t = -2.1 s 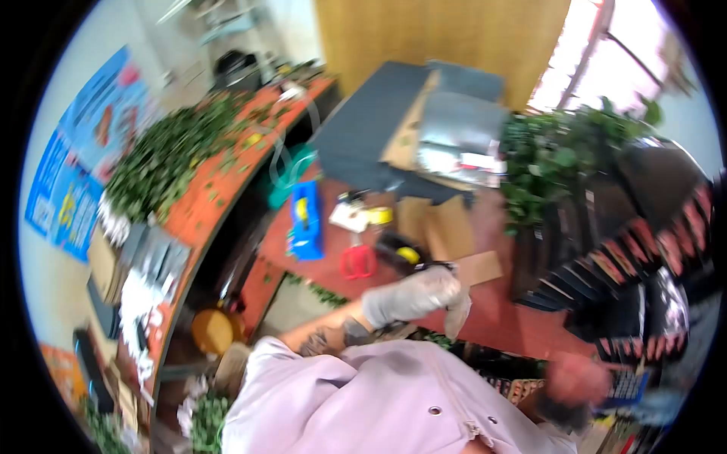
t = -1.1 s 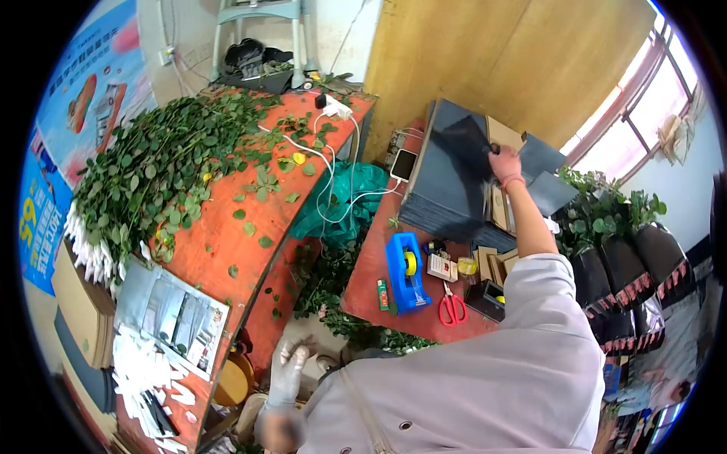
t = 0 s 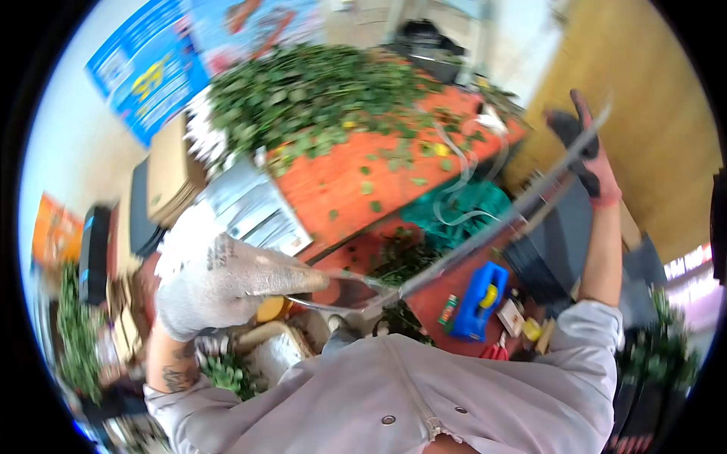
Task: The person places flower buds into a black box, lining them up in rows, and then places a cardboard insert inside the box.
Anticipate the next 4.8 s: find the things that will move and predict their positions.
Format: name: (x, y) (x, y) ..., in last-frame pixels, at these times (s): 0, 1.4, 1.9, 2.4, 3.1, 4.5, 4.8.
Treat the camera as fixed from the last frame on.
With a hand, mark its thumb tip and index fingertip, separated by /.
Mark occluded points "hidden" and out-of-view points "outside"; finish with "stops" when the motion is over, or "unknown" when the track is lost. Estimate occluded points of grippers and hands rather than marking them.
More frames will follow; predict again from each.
black corrugated sheet: (477, 241) (215, 188) (236, 208) (242, 203) (253, 199) (236, 204) (236, 204)
clear plastic wrapping sheet: (454, 259) hidden hidden hidden hidden (276, 189) (276, 189)
left hand: (279, 288)/(314, 279) (232, 230)/(243, 225) (154, 277)/(144, 274) (207, 241)/(198, 231) (199, 235)/(201, 242) (192, 224)/(180, 218) (211, 240)/(199, 230)
right hand: (571, 164)/(570, 110) (237, 209)/(233, 212) (253, 223)/(243, 221) (257, 223)/(246, 221) (265, 224)/(254, 223) (215, 112)/(210, 95) (230, 111)/(220, 101)

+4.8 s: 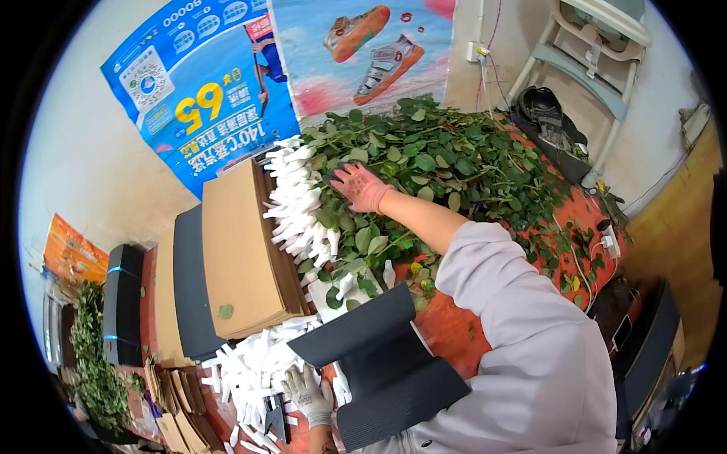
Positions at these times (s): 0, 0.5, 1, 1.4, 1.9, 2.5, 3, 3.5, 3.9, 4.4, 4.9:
handful of leafy roses: hidden (330, 167) (334, 120) (338, 127) (349, 126) hidden hidden hidden hidden hidden hidden
right hand: (351, 201)/(333, 178) (357, 205)/(339, 173) (347, 119)/(345, 101) (354, 131)/(350, 110) (364, 187)/(357, 178) (357, 118)/(355, 103) (364, 195)/(355, 187) (351, 121)/(344, 101) (354, 182)/(349, 177) (366, 124)/(360, 113) (361, 186)/(356, 181)

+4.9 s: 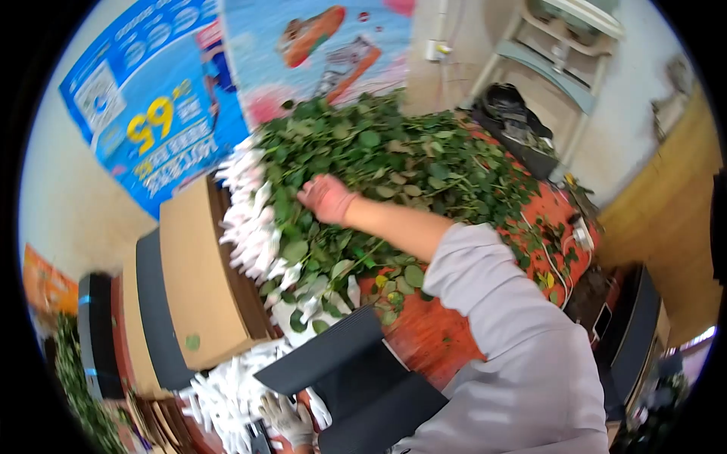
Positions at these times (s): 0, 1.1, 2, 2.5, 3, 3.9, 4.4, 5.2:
black corrugated sheet: (354, 386) (354, 386) (354, 386) (354, 386) (354, 386) (346, 366) (363, 359) (333, 405)
small brown cardboard insert: hidden hidden hidden hidden hidden hidden outside (223, 452)
left hand: (300, 407)/(281, 395) (301, 406)/(282, 392) (229, 268)/(220, 248) (295, 241)/(284, 230) (273, 240)/(270, 224) (334, 422)/(347, 414) outside outside/(228, 445)
right hand: (317, 201)/(311, 195) (335, 144)/(326, 122) (333, 186)/(329, 179) (371, 212)/(373, 220) (345, 209)/(349, 204) (368, 421)/(336, 419) (362, 393)/(342, 387) (321, 431)/(286, 405)

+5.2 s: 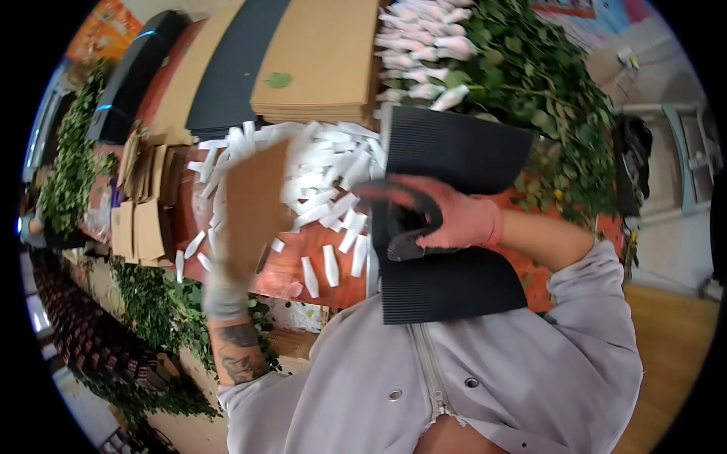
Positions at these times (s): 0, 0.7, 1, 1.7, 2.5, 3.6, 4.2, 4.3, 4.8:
black corrugated sheet: (449, 216) (439, 226) (434, 242) (429, 222) (435, 208) (454, 211) stops
small brown cardboard insert: (257, 202) (422, 223) (415, 233) (401, 224) (413, 222) (409, 227) stops
bunch of roses with netted buds: hidden hidden hidden hidden hidden (552, 74) (556, 42) (550, 50) (541, 79)
left hand: (244, 242)/(251, 205) (385, 262)/(390, 247) (384, 277)/(390, 265) (378, 270)/(384, 253) (432, 281)/(414, 253) (482, 61)/(474, 33) (506, 35)/(492, 31) (489, 51)/(483, 45) (526, 77)/(533, 72)
right hand: (404, 241)/(385, 187) (429, 214)/(426, 217) (423, 223)/(416, 223) (418, 219)/(425, 226) (467, 277)/(469, 275) (562, 83)/(570, 62) (563, 60)/(567, 41) (562, 66)/(565, 49) (540, 79)/(548, 61)

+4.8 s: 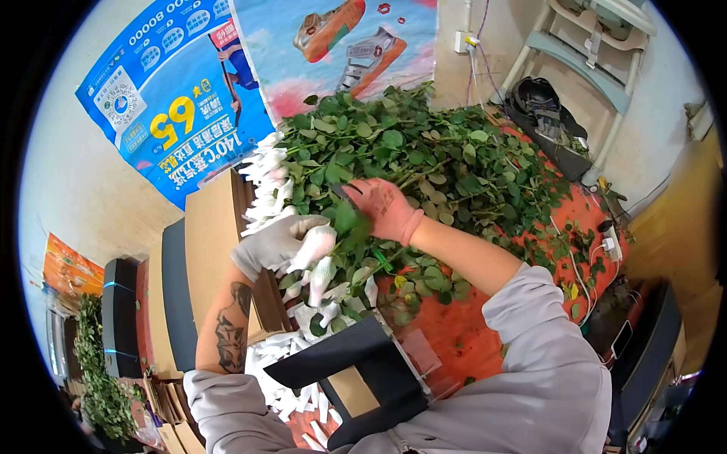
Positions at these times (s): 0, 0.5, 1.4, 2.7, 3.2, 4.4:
bunch of roses with netted buds: (350, 225) (416, 123) (384, 232) (441, 146) (604, 91) (608, 72)
left hand: (321, 256)/(334, 231) (298, 216)/(287, 209) (309, 239)/(306, 232) (339, 183)/(329, 140) (341, 190)/(326, 155) (324, 174)/(319, 175)
right hand: (357, 216)/(353, 189) (399, 137)/(395, 127) (386, 227)/(372, 199) (434, 156)/(428, 138) (596, 95)/(593, 82) (606, 61)/(590, 47)

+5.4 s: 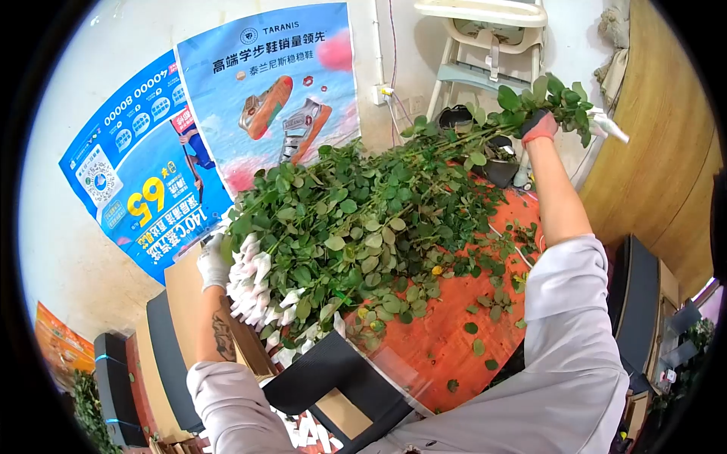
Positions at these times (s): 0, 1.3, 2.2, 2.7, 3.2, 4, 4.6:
bunch of roses with netted buds: (532, 116) (384, 372) (353, 393) (352, 401) (355, 395) stops
white foam net sleeve: hidden hidden hidden (342, 436) (348, 429) (336, 438) (323, 443)
left hand: (231, 246)/(227, 241) (217, 310)/(211, 298) (348, 436)/(341, 428) (337, 446)/(337, 432) (344, 438)/(342, 429) (315, 446)/(315, 443) (315, 448)/(317, 439)
right hand: (541, 92)/(528, 81) (415, 366)/(391, 351) (369, 406)/(349, 398) (360, 411)/(349, 412) (363, 416)/(353, 411) (371, 418)/(364, 415) (372, 418)/(363, 414)

